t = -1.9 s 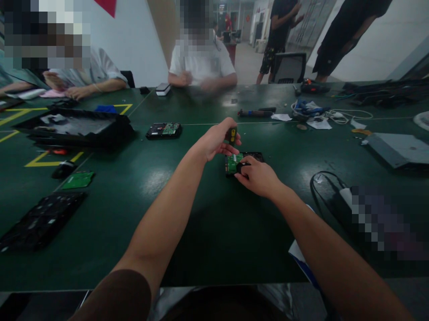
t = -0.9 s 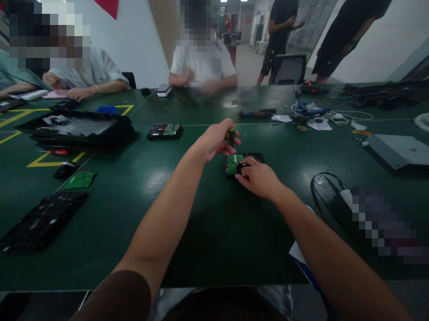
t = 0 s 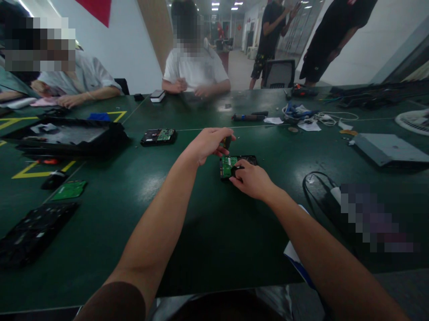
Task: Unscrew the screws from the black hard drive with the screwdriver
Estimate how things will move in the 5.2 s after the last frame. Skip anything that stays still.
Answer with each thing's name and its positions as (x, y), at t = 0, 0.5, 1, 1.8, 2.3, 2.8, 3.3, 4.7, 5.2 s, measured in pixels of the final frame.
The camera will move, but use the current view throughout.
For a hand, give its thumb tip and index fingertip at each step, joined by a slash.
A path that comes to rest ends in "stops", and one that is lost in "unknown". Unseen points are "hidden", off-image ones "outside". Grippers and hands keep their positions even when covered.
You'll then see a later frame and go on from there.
left hand: (233, 130)/(235, 139) (232, 130)/(228, 136) (231, 133)/(232, 136) (228, 133)/(232, 138) (231, 131)/(234, 138) (227, 128)/(230, 135) stops

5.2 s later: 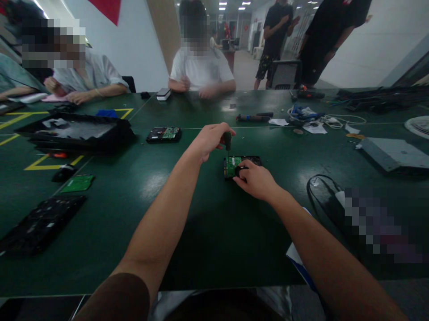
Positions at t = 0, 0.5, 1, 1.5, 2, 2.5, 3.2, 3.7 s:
left hand: (230, 128)/(235, 135) (227, 126)/(234, 131) (235, 125)/(237, 134) (236, 126)/(232, 129) (229, 125)/(232, 127) (233, 130)/(235, 131) (235, 125)/(231, 130) (227, 125)/(231, 128)

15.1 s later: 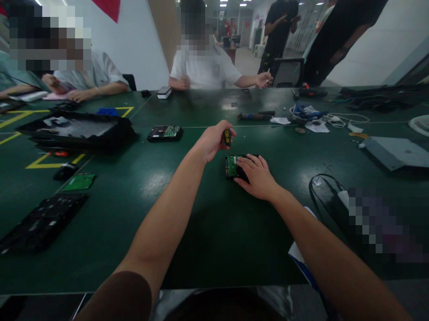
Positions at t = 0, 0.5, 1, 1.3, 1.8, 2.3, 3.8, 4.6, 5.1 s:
left hand: (231, 123)/(234, 132) (231, 124)/(233, 132) (234, 124)/(235, 131) (238, 126)/(240, 133) (233, 124)/(236, 132) (235, 125)/(236, 132) (236, 125)/(237, 135) (239, 127)/(240, 136) (239, 121)/(238, 134)

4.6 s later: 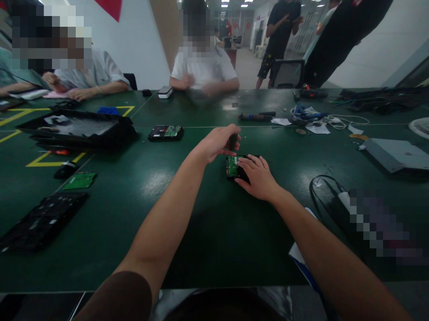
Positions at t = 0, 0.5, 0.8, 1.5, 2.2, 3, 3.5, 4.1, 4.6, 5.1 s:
black and yellow screwdriver: (233, 142) (231, 142) (231, 141) (219, 135) (226, 154) stops
left hand: (241, 128)/(241, 137) (240, 122)/(239, 135) (239, 120)/(238, 133) (232, 139)/(223, 143) (233, 163)/(225, 160) (232, 166)/(224, 165) (232, 166)/(223, 166) (232, 167)/(223, 166) (232, 166)/(226, 162) (232, 163)/(227, 159)
right hand: (238, 178)/(236, 163) (238, 178)/(236, 162) (238, 174)/(239, 159) (272, 161)/(272, 159) (252, 160)/(250, 160) (234, 173)/(233, 175) (235, 175)/(234, 174) (237, 175)/(233, 175) (255, 159)/(255, 151) (255, 156)/(256, 156)

